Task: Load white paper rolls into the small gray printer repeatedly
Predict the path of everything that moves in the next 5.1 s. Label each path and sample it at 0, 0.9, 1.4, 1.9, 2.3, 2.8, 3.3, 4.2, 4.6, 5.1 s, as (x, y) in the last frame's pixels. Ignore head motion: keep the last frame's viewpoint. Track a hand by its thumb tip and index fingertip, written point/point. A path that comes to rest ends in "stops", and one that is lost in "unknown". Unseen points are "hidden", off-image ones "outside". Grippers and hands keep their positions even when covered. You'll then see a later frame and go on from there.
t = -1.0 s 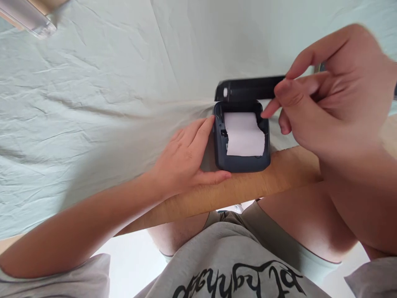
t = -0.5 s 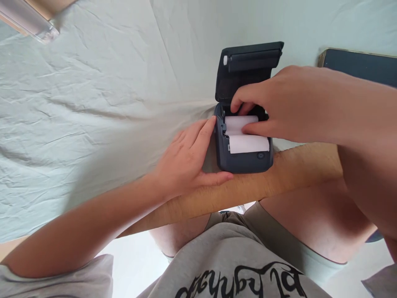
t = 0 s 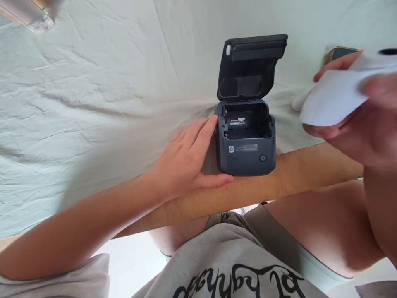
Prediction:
thick white paper roll: (350, 87) (287, 103) (290, 109) stops
thin white paper roll: (300, 102) (300, 102) (328, 89) (271, 115) (250, 109) (244, 130) (248, 136) (249, 149) stops
left hand: (230, 179)/(222, 117) (232, 180)/(222, 116) (228, 184)/(220, 118) (232, 180)/(222, 116) (236, 181)/(224, 117) (234, 182)/(238, 125) (230, 177)/(239, 155) (229, 177)/(237, 131) (232, 182)/(221, 122) (232, 182)/(222, 121)
right hand: (322, 88)/(290, 98) (271, 123)/(273, 89) (290, 101)/(298, 75) (267, 110)/(243, 110) (252, 106)/(249, 118) (250, 140)/(255, 145) (270, 103)/(271, 39) (251, 128)/(250, 103) (270, 124)/(265, 93) (263, 125)/(255, 102)

